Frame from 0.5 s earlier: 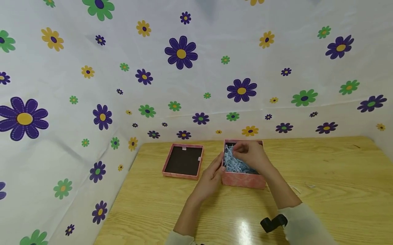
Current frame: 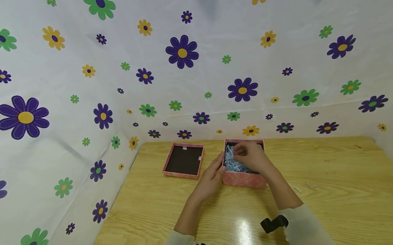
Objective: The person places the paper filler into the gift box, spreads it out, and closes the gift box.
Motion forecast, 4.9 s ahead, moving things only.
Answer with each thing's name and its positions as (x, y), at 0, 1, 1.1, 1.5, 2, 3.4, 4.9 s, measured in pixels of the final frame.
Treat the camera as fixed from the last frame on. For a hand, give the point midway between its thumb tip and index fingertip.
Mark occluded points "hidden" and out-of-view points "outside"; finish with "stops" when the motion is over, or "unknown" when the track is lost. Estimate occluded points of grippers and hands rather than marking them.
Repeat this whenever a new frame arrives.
pink gift box lid: (184, 161) (184, 161) (184, 161) (184, 161) (185, 161) (188, 147) (246, 140)
blue shredded paper filler: (237, 161) (237, 158) (236, 159) (247, 160) stops
left hand: (224, 157) (224, 157) (224, 157) (218, 154) (173, 153) (170, 154) (222, 153)
right hand: (233, 153) (232, 163) (232, 163) (232, 157) (224, 151) (204, 166) (269, 145)

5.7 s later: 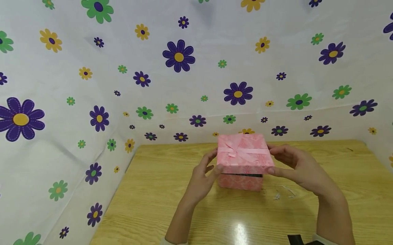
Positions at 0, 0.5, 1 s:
pink gift box lid: (244, 152) (241, 155) (240, 160)
right hand: (266, 160) (259, 166) (257, 167)

